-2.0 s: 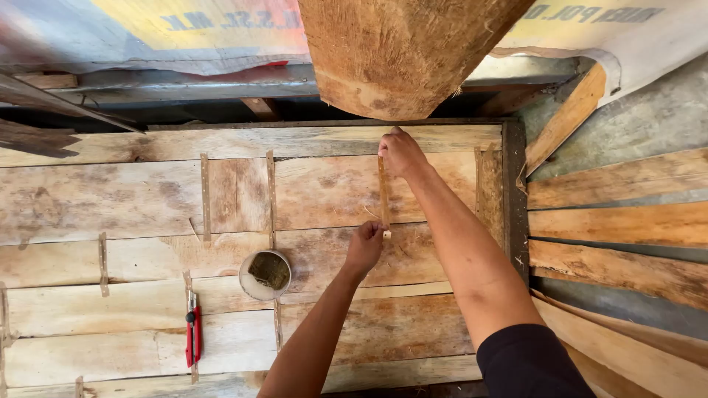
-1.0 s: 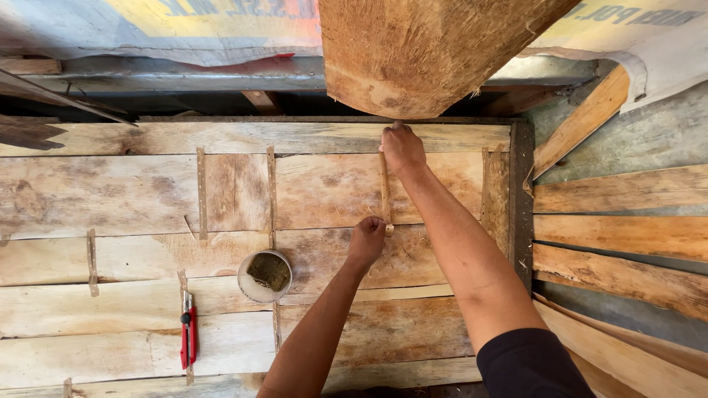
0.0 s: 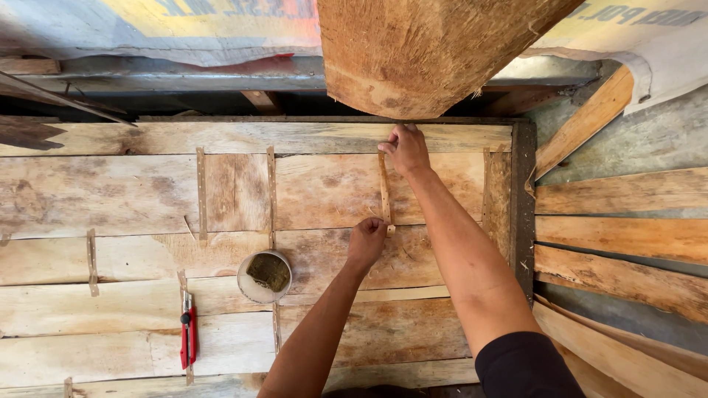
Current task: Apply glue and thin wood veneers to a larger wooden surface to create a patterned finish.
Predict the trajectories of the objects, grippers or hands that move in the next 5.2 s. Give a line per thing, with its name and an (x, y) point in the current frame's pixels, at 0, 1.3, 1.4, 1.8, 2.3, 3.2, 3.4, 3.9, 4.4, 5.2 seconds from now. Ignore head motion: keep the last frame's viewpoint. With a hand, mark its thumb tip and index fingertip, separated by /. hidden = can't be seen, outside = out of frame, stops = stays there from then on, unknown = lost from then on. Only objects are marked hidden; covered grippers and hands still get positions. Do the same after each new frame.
brown paper tape strip: (385, 190) (388, 212) (388, 213) (357, 177) (343, 177) (339, 215) (338, 233) (289, 247) (227, 226) (235, 178)
left hand: (387, 222)/(387, 230) (430, 223)/(423, 220) (404, 216)/(401, 221) (356, 205)/(353, 204) (349, 206)/(348, 203) (339, 237)/(338, 242) (335, 256)/(336, 258) (270, 285)/(269, 288) (203, 261)/(204, 262) (223, 207)/(227, 211)
right hand: (379, 146)/(393, 142) (376, 162)/(391, 137) (378, 161)/(394, 136) (381, 160)/(395, 139) (379, 148)/(399, 139) (375, 188)/(374, 177) (362, 194)/(360, 194) (305, 207)/(302, 207) (243, 190)/(246, 189) (238, 147)/(245, 150)

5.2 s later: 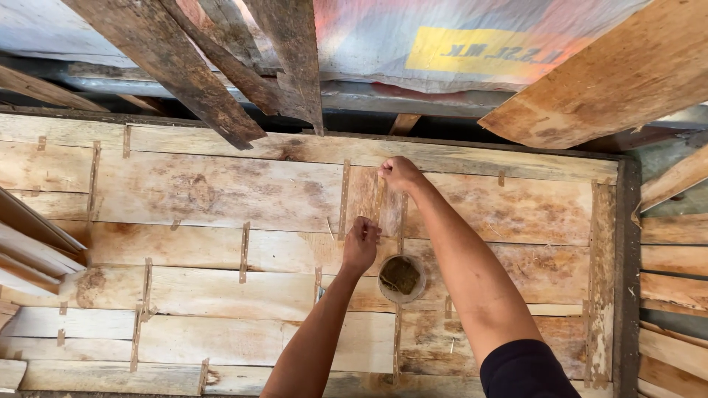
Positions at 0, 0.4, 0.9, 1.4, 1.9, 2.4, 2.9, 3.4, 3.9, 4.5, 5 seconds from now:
left hand: (374, 224)/(374, 227) (372, 211)/(374, 218) (375, 211)/(375, 218) (373, 213)/(373, 220) (371, 212)/(372, 218) (370, 212)/(371, 217) (372, 208)/(372, 214) (389, 206)/(383, 209) (386, 210)/(381, 212) (372, 209)/(369, 215) (404, 219)/(400, 216)
right hand: (379, 172)/(382, 175) (376, 160)/(379, 161) (375, 161)/(377, 162) (374, 161)/(384, 162) stops

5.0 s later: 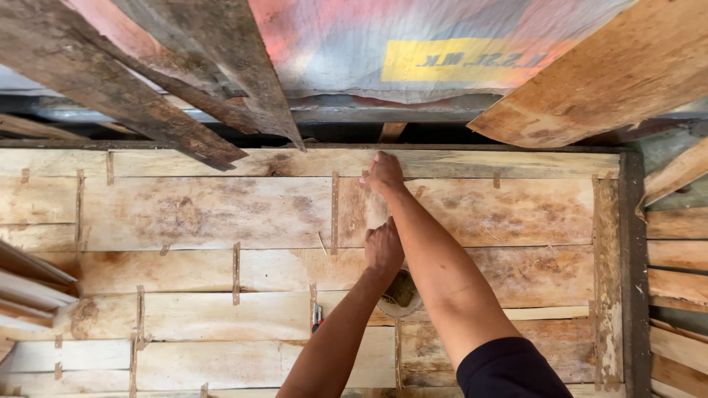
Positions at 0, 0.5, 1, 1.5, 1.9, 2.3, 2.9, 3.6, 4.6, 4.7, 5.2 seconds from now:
brown paper tape strip: (361, 204) (357, 209) (347, 222) (346, 232) (360, 261) (360, 263) (359, 265) (360, 269) (345, 272) stops
left hand: (397, 231)/(393, 228) (358, 234)/(355, 236) (348, 247)/(347, 250) (345, 255)/(345, 258) (356, 279)/(357, 285) (356, 282)/(356, 287) (356, 284)/(356, 290) (359, 286)/(356, 294) (347, 288)/(344, 289) (345, 287)/(342, 288) (346, 282)/(345, 281)
right hand: (360, 181)/(375, 170) (360, 181)/(376, 170) (362, 167)/(377, 169) (372, 225)/(375, 228) (382, 259)/(383, 260) (362, 239)/(372, 241) (358, 241)/(374, 242) (355, 254)/(374, 242) (354, 257)/(372, 236) (353, 261)/(370, 238) (362, 234)/(376, 235)

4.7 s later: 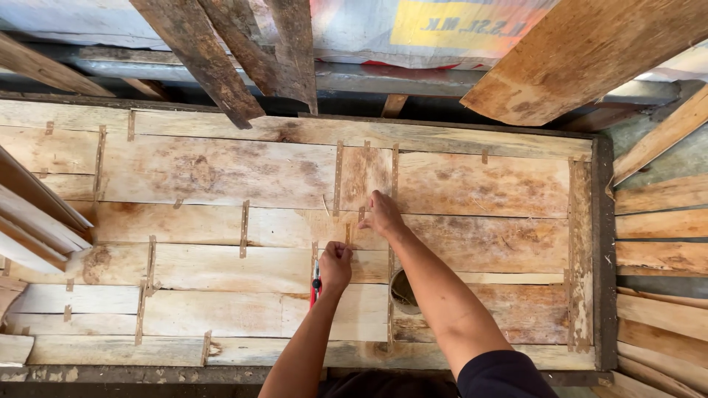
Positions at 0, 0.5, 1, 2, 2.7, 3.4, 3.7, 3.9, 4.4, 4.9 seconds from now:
brown paper tape strip: (347, 234) (350, 232) (352, 244) (357, 284) (443, 282) (435, 293) (420, 290) (418, 288) (424, 282) (425, 292)
left hand: (349, 247)/(346, 249) (349, 243)/(349, 244) (348, 238)/(350, 237) (357, 297)/(356, 289) unknown
right hand: (356, 227)/(372, 205) (365, 203)/(377, 204) (356, 236)/(356, 235) (358, 284)/(358, 284) (443, 281)/(444, 286) (438, 289)/(439, 293) (425, 288)/(428, 296) (421, 287)/(425, 294) (427, 282)/(427, 286) (432, 287)/(431, 292)

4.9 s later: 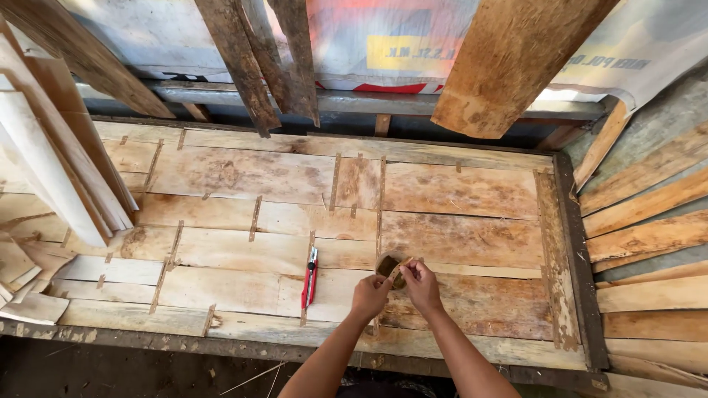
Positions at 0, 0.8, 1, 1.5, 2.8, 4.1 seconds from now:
brown paper tape strip: (396, 271) (391, 273) (390, 271) (406, 270) (394, 275) (337, 250)
round plastic cup with sponge: (391, 271) (394, 268) (393, 269) (404, 273) (411, 270) (411, 265)
left hand: (391, 278)/(386, 283) (384, 281)/(381, 288) (383, 276)/(377, 279) (401, 275)/(391, 277) (383, 293)/(378, 298) (334, 268)/(334, 275)
right hand: (402, 265)/(402, 272) (400, 271)/(415, 255) (391, 273)/(408, 259) (410, 273)/(418, 265) (414, 257)/(429, 261) (337, 234)/(340, 234)

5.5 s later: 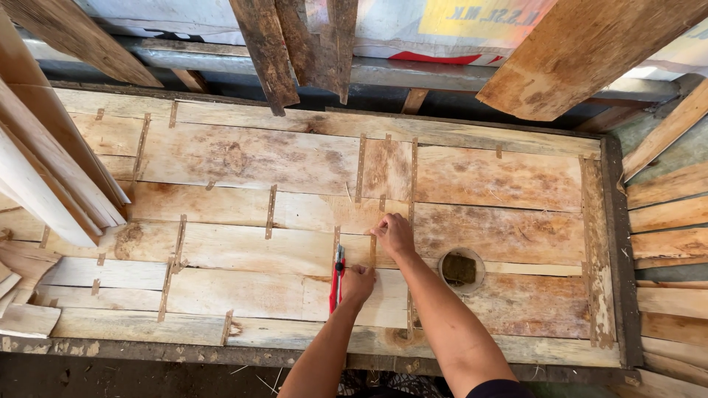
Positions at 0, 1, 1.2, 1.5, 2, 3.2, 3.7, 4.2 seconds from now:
brown paper tape strip: (373, 252) (370, 269) (370, 269) (372, 245) (372, 250) hidden (351, 255) (312, 257)
left hand: (372, 269)/(371, 279) (372, 269)/(371, 277) (373, 268)/(369, 276) (373, 270)/(364, 273) (373, 270)/(371, 279) (404, 287)/(400, 290) (354, 270)/(351, 273) (319, 270)/(320, 275)
right hand: (373, 231)/(382, 227) (359, 240)/(359, 238) (361, 237)/(359, 233) (330, 237)/(330, 235) (370, 230)/(383, 233) (368, 245)/(382, 234) (369, 232)/(386, 233) (368, 251)/(381, 235)

